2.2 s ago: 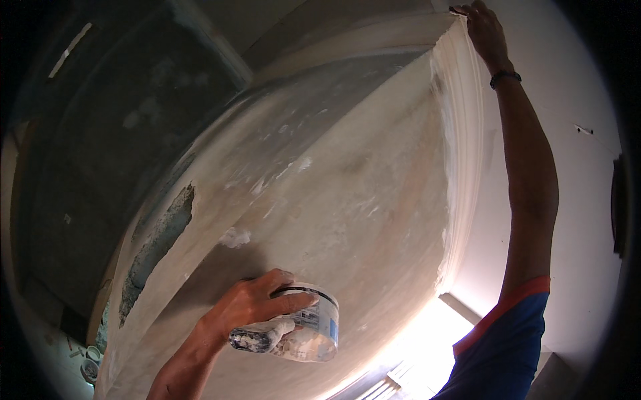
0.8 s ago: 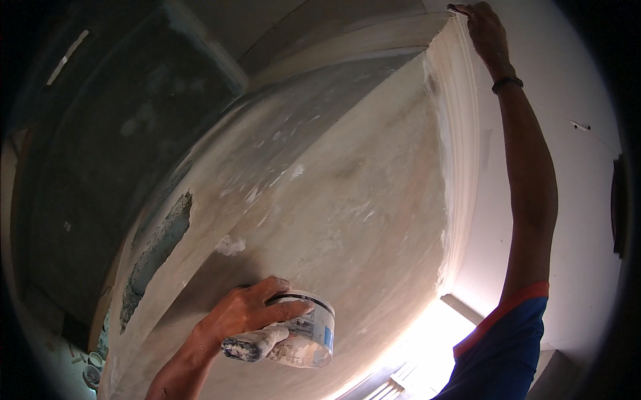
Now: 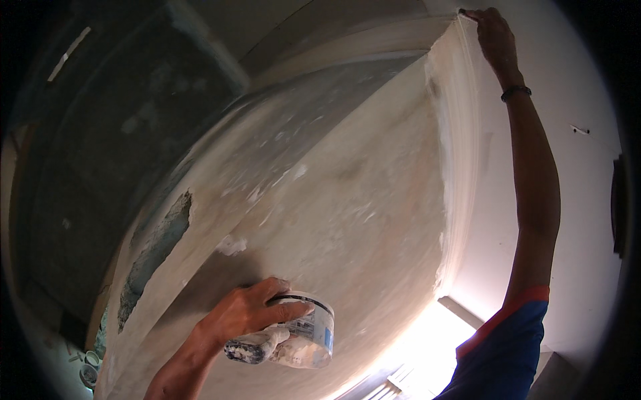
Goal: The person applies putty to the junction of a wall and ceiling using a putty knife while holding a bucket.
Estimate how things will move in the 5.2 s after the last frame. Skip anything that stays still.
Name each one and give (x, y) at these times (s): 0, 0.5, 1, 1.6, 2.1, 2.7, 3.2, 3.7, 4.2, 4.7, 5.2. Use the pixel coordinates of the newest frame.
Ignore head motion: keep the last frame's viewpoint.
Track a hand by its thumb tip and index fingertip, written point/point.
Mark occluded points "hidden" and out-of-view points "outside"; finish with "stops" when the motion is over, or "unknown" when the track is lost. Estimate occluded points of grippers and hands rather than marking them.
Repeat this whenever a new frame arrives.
small dark putty knife: (467, 13) (454, 11) (467, 19) (459, 22) (464, 40) (463, 48) (465, 27) (484, 48) (470, 28) (466, 51) (463, 71)
right hand: (484, 21)/(473, 15) (469, 12)/(459, 8) (475, 27)/(472, 12) (462, 33)/(460, 21) (466, 50)/(467, 33) (463, 55)/(466, 39) (466, 34)/(470, 22) (481, 56)/(488, 43) (471, 34)/(474, 22) (467, 59)/(472, 46) (463, 76)/(468, 63)

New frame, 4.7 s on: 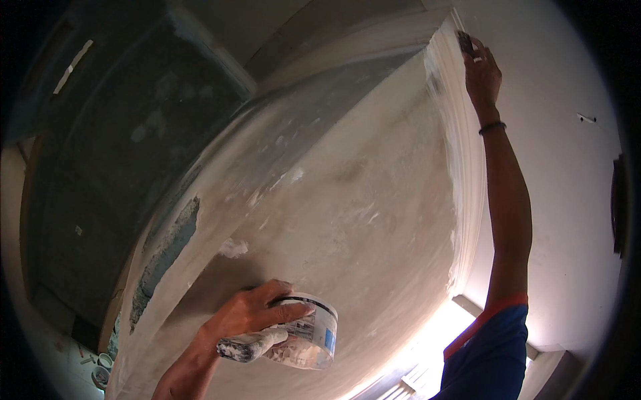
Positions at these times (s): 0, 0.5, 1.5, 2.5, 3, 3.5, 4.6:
small dark putty knife: (465, 43) (463, 64) (460, 77) (466, 99) (446, 51) (449, 65) (420, 31)
right hand: (466, 51)/(470, 37) (463, 68)/(468, 56) (462, 85)/(465, 71) (464, 106)/(469, 92) (446, 60)/(450, 46) (450, 74)/(452, 60) (430, 28)/(426, 30)

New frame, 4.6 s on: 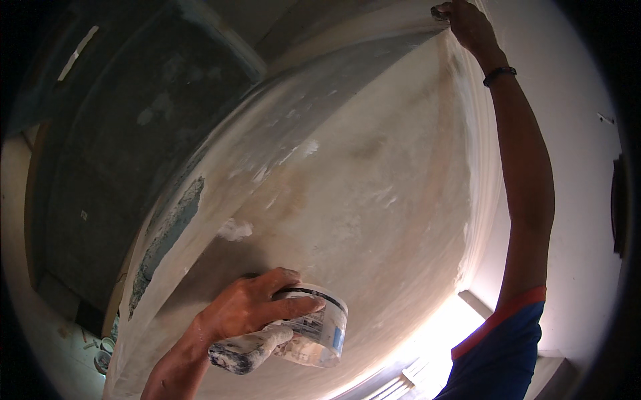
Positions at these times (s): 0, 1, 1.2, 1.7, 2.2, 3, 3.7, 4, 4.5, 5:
small dark putty knife: (440, 13) (443, 12) (432, 11) (442, 16) (439, 22) (451, 9) (456, 1) (468, 23) (469, 52) (449, 11)
left hand: (297, 325)/(322, 303) (297, 326)/(320, 304) (299, 326)/(324, 305) (297, 341)/(316, 303) (297, 342)/(317, 305) (294, 340)/(317, 310) (292, 329)/(318, 309) stops
right hand: (450, 10)/(445, 13) (450, 7)/(448, 10) (441, 4)/(440, 6) (450, 6)/(446, 8) (452, 22)/(441, 17) (463, 10)/(454, 0) outside (474, 34)/(476, 19) (470, 60)/(474, 47) (462, 12)/(450, 3)

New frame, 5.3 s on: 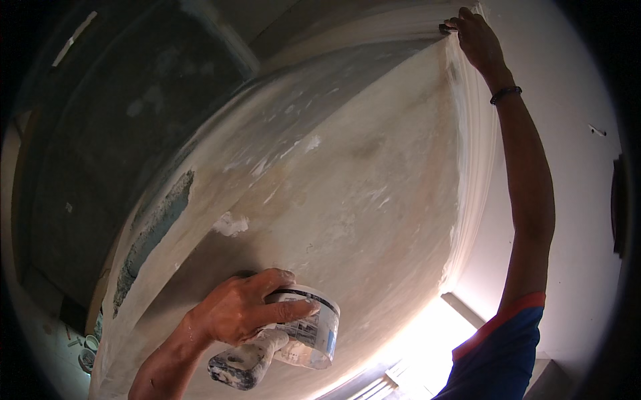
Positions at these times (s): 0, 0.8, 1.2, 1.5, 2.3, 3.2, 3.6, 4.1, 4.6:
small dark putty knife: (448, 28) (461, 17) (451, 23) (436, 23) (456, 22) (454, 4) (455, 19) (445, 21) (476, 4)
right hand: (461, 27)/(449, 19) (470, 9)/(465, 10) (468, 19)/(458, 18) (443, 18)/(439, 19) (470, 24)/(459, 16) outside (465, 11)/(464, 14) (453, 15)/(450, 18) (475, 3)/(479, 4)

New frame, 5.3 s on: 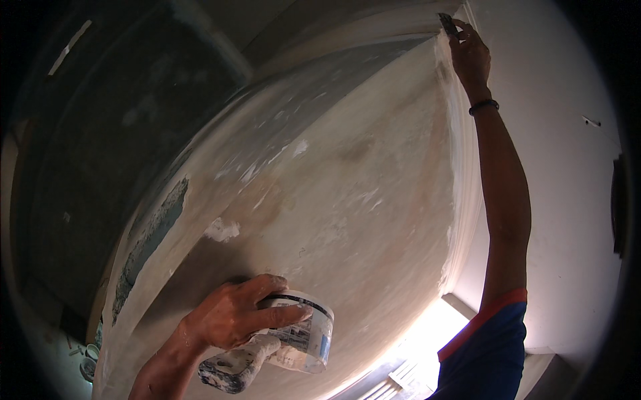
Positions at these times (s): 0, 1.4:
small dark putty knife: (449, 26) (458, 48)
right hand: (451, 34)/(453, 21) (458, 58)/(463, 46)

